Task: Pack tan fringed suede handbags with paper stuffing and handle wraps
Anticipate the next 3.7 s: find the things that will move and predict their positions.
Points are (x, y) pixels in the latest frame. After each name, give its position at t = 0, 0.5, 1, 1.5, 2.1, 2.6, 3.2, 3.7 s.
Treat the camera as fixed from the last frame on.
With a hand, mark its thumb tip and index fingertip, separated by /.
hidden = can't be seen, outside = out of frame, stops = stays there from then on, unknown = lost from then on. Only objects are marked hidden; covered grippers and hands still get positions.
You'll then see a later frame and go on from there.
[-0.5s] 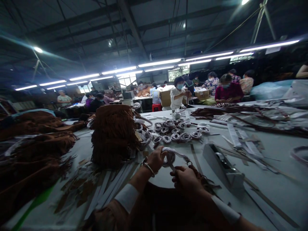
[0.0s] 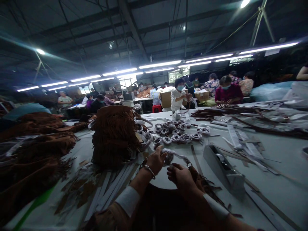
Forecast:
tan fringed suede handbag: (166, 208) (166, 207) (164, 205) (170, 206) (173, 207) (175, 211) stops
coiled white-wrapped strap: (167, 157) (168, 158) (166, 158) (164, 161) (167, 169) (169, 168) stops
paper wrapping strip: (169, 164) (170, 161) (168, 159) (174, 172) (170, 167) (171, 167) stops
left hand: (166, 153)/(162, 146) (166, 153)/(162, 145) (164, 148)/(164, 156) (164, 154)/(164, 159) (169, 164)/(167, 170) (170, 168)/(166, 173) (171, 170)/(169, 175) (173, 172)/(169, 177)
right hand: (168, 166)/(172, 165) (166, 162)/(167, 160) (165, 161)/(166, 158) (171, 162)/(166, 162) (170, 161)/(167, 164) (172, 162)/(173, 167) (172, 166)/(173, 170) (171, 169)/(173, 174)

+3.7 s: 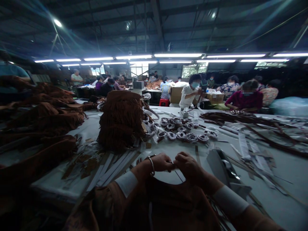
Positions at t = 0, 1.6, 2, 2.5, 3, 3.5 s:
tan fringed suede handbag: (171, 204) (183, 194) (175, 206) (170, 207) (172, 208) (167, 205)
coiled white-wrapped strap: (173, 164) (173, 158) (178, 161) (175, 161) (176, 160) (178, 158)
paper wrapping strip: (174, 164) (179, 158) (181, 161) (177, 163) (178, 163) (179, 159)
left hand: (176, 167)/(171, 171) (177, 160)/(171, 163) (176, 163)/(173, 166) (175, 167)/(174, 166) (173, 166)/(175, 165) (176, 160)/(173, 164)
right hand: (175, 163)/(176, 169) (254, 195)/(252, 199) (203, 174)/(201, 177) (176, 162)/(179, 167) (175, 162)/(180, 170) (176, 159)/(178, 165)

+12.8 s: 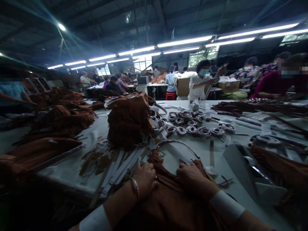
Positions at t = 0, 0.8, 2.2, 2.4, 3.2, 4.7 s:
tan fringed suede handbag: (168, 196) (171, 207) (189, 179) (180, 183) (201, 184) (186, 177)
left hand: (161, 185)/(157, 177) (163, 182)/(164, 182) unknown
right hand: (177, 177)/(179, 174) (179, 186)/(176, 187) (200, 143)/(194, 140) (200, 144)/(194, 140) (184, 145)/(183, 143) (196, 138)/(195, 139)

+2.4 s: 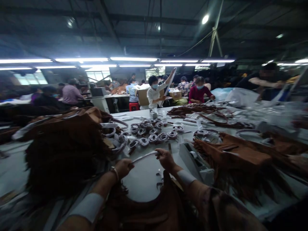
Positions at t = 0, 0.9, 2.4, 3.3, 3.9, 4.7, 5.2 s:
tan fringed suede handbag: (147, 212) (165, 201) (151, 201) outside outside outside outside
coiled white-wrapped strap: hidden hidden (155, 144) (134, 182) (137, 185) (137, 180) (133, 179)
paper wrapping strip: hidden hidden (171, 165) (171, 165) (171, 165) (178, 160) (159, 163)
left hand: (133, 166)/(131, 169) (135, 169)/(138, 160) (135, 166)/(131, 174) (134, 186)/(133, 181) (137, 178)/(135, 190) (135, 175)/(132, 189) (132, 171)/(133, 181)
right hand: (159, 155)/(154, 153) (144, 163)/(143, 161) (156, 150)/(156, 151) (139, 181)/(133, 171) (146, 179)/(141, 171) (179, 170)/(177, 173) (161, 167)/(161, 169)

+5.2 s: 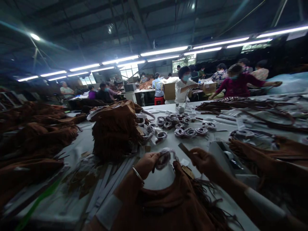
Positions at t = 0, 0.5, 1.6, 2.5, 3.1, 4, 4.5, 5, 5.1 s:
tan fringed suede handbag: (173, 204) (163, 211) (152, 217) (155, 206) (157, 207) (161, 209) (164, 208) (165, 204) (165, 202)
coiled white-wrapped strap: (163, 159) (165, 162) (163, 155) (165, 154) (164, 158) (166, 165) (166, 165) (169, 165) (170, 164)
paper wrapping strip: (187, 151) (168, 166) (165, 191) (166, 192) (170, 179) (166, 145) (165, 164) (164, 162) (165, 161)
right hand: (189, 156)/(187, 158) (165, 166)/(165, 169) (162, 152)/(164, 156) (162, 155)/(162, 158) (163, 163)/(163, 166) (164, 160)/(163, 161) (162, 160)/(172, 165) (185, 153)/(185, 150) (175, 154)/(172, 154)

